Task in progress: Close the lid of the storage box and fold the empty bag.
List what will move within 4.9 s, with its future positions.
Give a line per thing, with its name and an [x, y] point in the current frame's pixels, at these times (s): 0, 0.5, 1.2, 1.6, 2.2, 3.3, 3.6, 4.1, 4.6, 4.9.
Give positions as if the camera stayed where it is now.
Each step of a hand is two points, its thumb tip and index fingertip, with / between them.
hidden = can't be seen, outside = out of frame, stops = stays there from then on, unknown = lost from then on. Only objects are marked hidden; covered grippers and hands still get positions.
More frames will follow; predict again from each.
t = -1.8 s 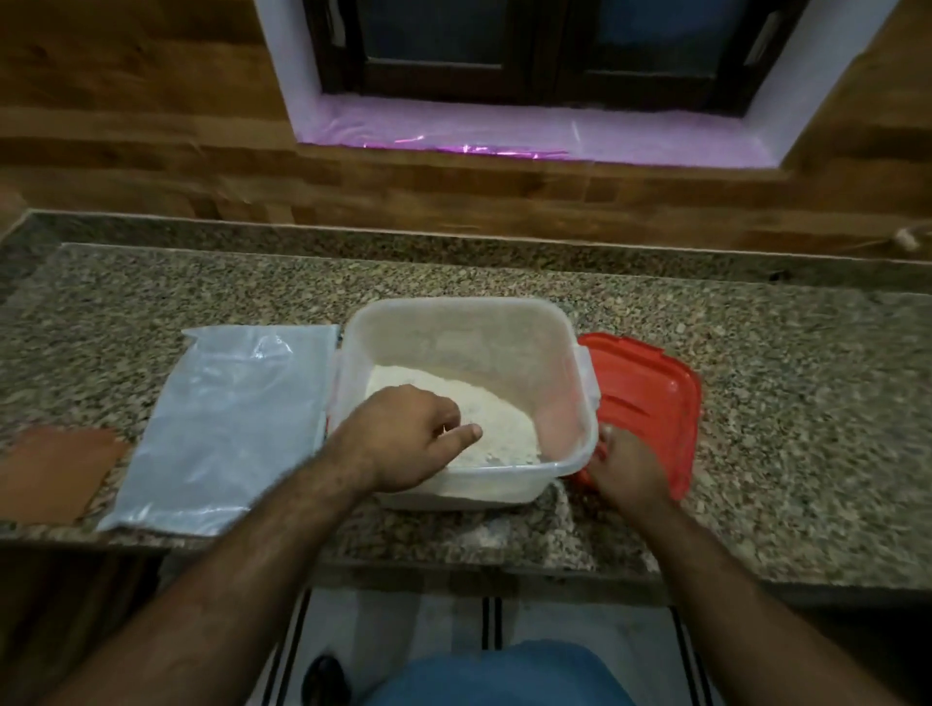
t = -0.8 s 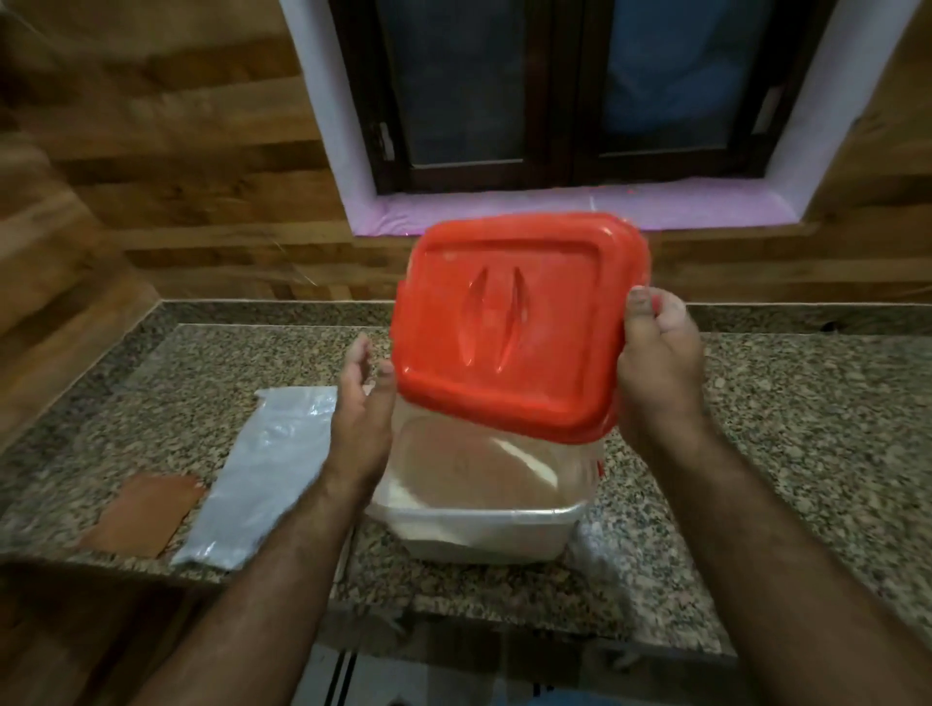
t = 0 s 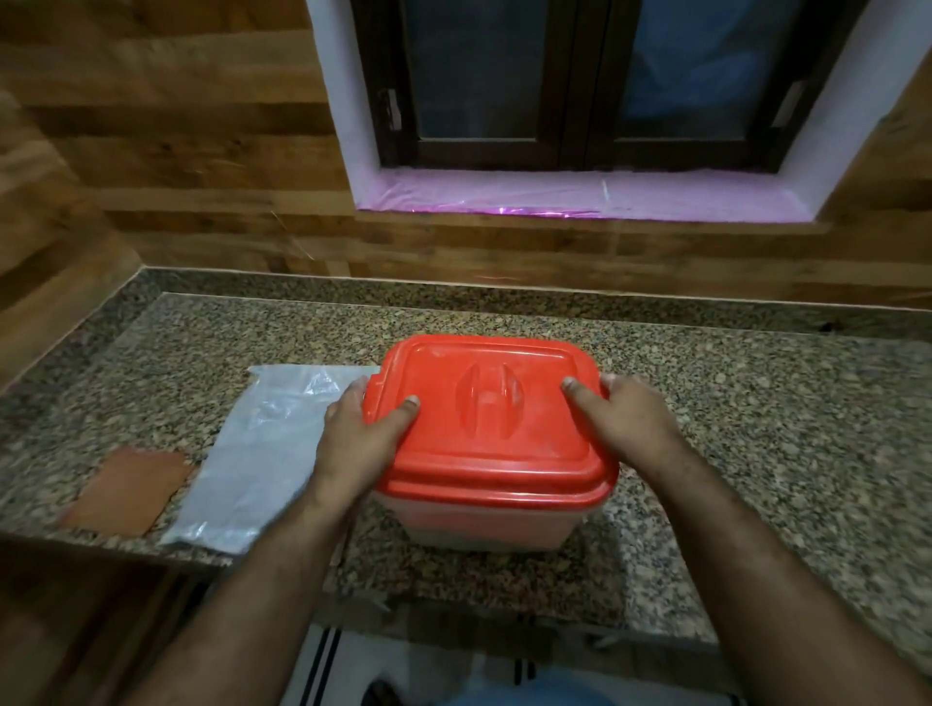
red plastic lid: [492, 415] [490, 420] [490, 418] [491, 414] [500, 281] [503, 273] stops
translucent storage box with flour: [489, 509] [489, 509] [493, 520] [490, 514] [498, 359] [507, 348] stops
white plastic bag: [265, 454] [265, 454] [265, 454] [265, 454] [265, 454] [276, 450] [250, 448] [247, 441] [243, 459] [262, 463]
left hand: [422, 395]/[382, 377] [433, 415]/[413, 427] [454, 416]/[390, 377] [463, 425]/[410, 386] [479, 280]/[440, 266] [262, 429]/[235, 413] [247, 416]/[230, 411] [225, 435]/[250, 409] [231, 439]/[240, 436] [235, 446]/[233, 440]
right hand: [559, 369]/[582, 394] [553, 398]/[579, 422] [541, 408]/[605, 382] [549, 431]/[602, 387] [540, 287]/[581, 269] [364, 442]/[385, 440] [346, 443]/[357, 434] [361, 433]/[357, 414] [335, 453]/[331, 435] [370, 466]/[354, 433]

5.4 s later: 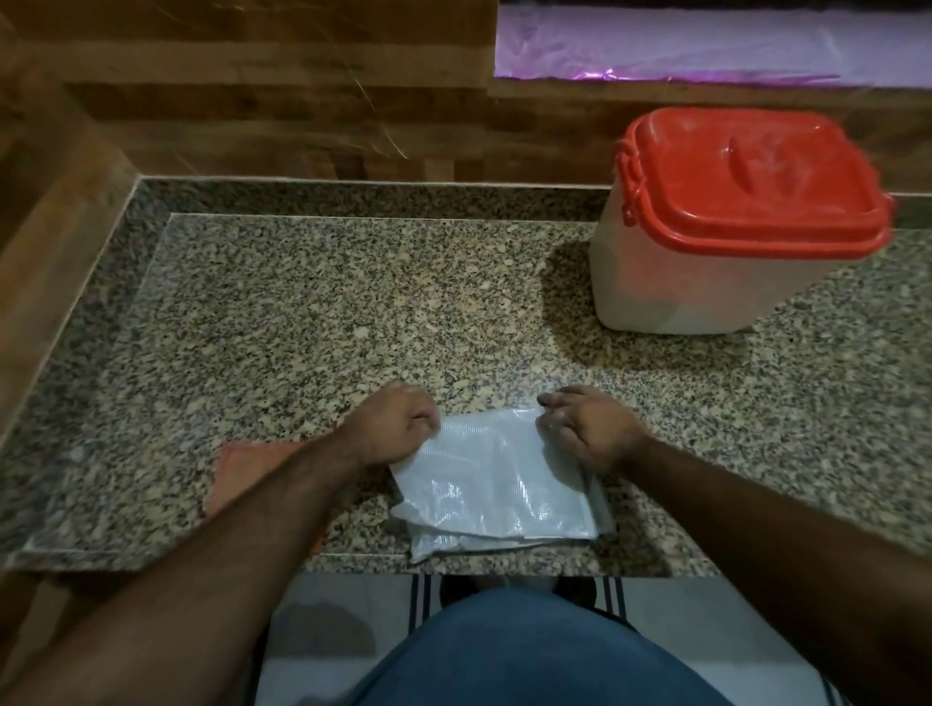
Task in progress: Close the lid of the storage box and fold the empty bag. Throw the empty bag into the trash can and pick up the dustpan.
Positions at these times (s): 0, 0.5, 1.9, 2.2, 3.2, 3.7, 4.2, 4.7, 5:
white plastic bag: [498, 480] [497, 490] [495, 402] [486, 384] outside outside outside outside outside
blue dustpan: hidden hidden hidden hidden outside outside outside [337, 650] [360, 624]
left hand: [431, 424]/[434, 431] [472, 459]/[485, 443] [426, 385]/[434, 378] [394, 336]/[426, 328] outside outside outside outside outside
right hand: [550, 420]/[538, 423] [532, 422]/[530, 387] [543, 338]/[524, 358] [529, 388]/[519, 357] outside outside outside outside [390, 690]/[395, 693]

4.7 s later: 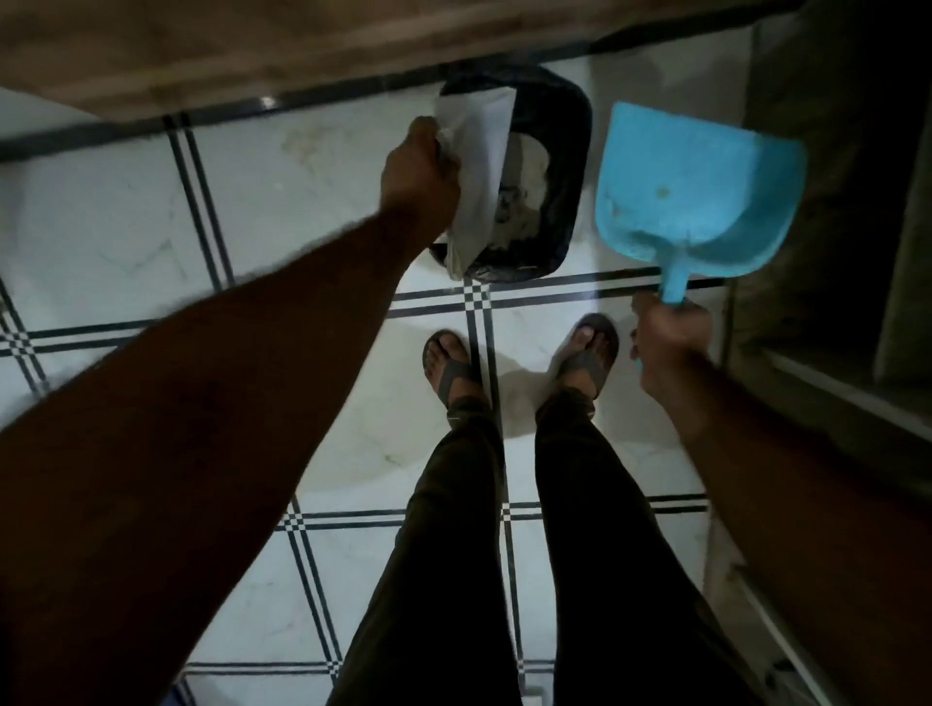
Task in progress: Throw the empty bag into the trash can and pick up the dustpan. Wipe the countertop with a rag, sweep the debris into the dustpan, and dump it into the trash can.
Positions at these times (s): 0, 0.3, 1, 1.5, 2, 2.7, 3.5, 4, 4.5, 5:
white plastic bag: [473, 172] [502, 184] [500, 187] [500, 187] [500, 187] [500, 187] hidden hidden hidden hidden
blue dustpan: [696, 197] [680, 214] [698, 188] [892, 215] hidden outside outside outside outside outside
left hand: [446, 156]/[438, 138] [497, 161]/[469, 123] [480, 241]/[485, 216] [528, 298]/[530, 275] unknown
right hand: [634, 295]/[635, 309] [637, 292]/[640, 303] [644, 267]/[648, 289] [827, 415]/[840, 458] unknown

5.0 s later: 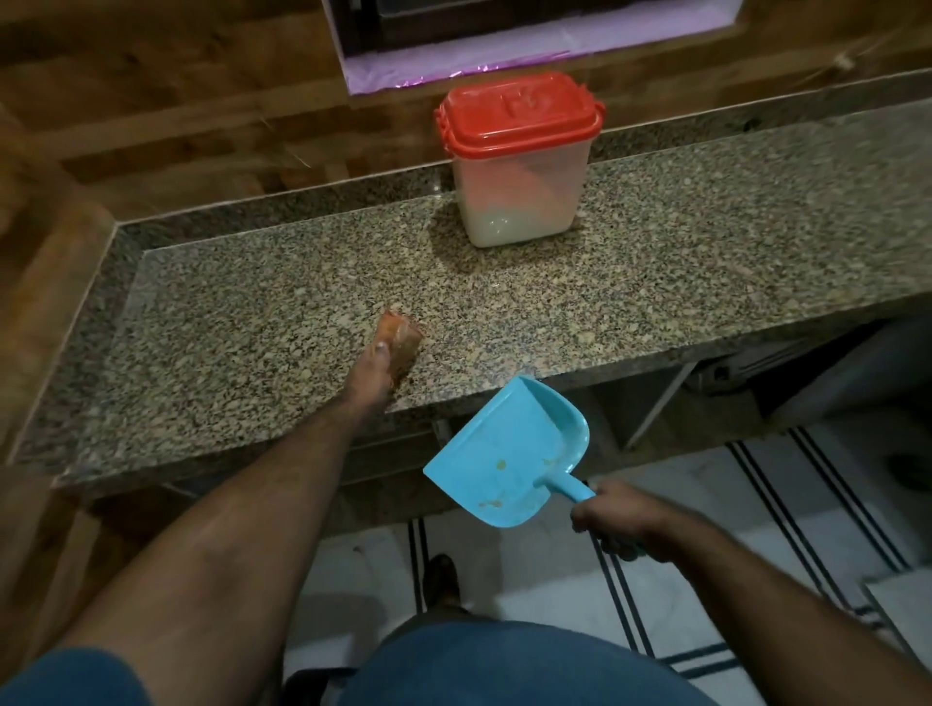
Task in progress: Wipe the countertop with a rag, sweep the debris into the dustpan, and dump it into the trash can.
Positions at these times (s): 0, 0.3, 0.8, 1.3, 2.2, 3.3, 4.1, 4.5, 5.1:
blue dustpan: [511, 453] [482, 503] [530, 432] [557, 425] [672, 419] [617, 418] [640, 417] [585, 457] [353, 613]
orange rag: [396, 339] [380, 346] [357, 370] [537, 342] [705, 285] [626, 319] [604, 343] [578, 368] [247, 694]
left hand: [382, 340]/[390, 342] [358, 342]/[370, 347] [379, 366]/[370, 360] [501, 318]/[510, 320] [702, 309]/[709, 289] [626, 309]/[632, 309] [618, 357]/[629, 344] [569, 355]/[582, 359] outside
right hand: [579, 525]/[579, 517] [566, 545]/[569, 537] [568, 492]/[573, 492] [577, 490]/[588, 495] [700, 481]/[713, 487] [660, 470]/[669, 470] [678, 471]/[686, 473] [663, 503]/[669, 502] [408, 662]/[422, 645]

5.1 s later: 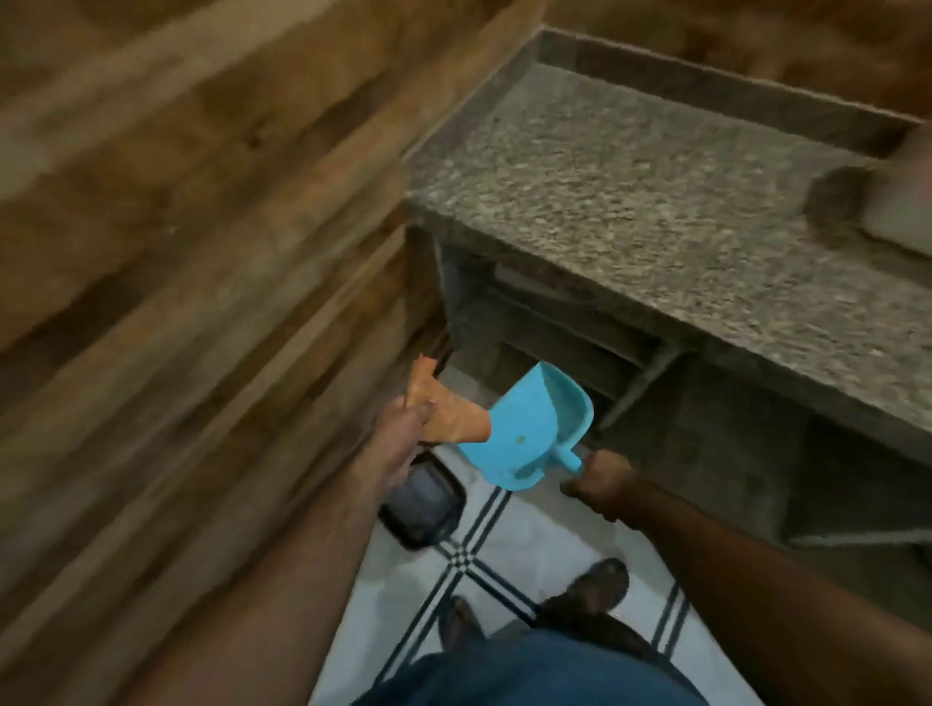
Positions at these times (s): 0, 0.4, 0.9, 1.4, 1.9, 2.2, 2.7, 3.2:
blue dustpan: [530, 426] [421, 469] [423, 523] [420, 502] [437, 497] stops
orange rag: [444, 408] [306, 507] [342, 582] [337, 565] [362, 567] [365, 560] [365, 543] [432, 426]
left hand: [432, 410]/[436, 395] [296, 507]/[301, 504] [339, 592]/[342, 579] [327, 577]/[329, 567] [356, 573]/[357, 567] [357, 561]/[361, 557] [360, 544]/[367, 538] [406, 432]/[404, 433]
right hand: [563, 486]/[577, 486] [435, 500]/[447, 494] [418, 503]/[422, 513] [418, 512]/[439, 518] [448, 537]/[471, 544] [447, 544]/[472, 542] unknown

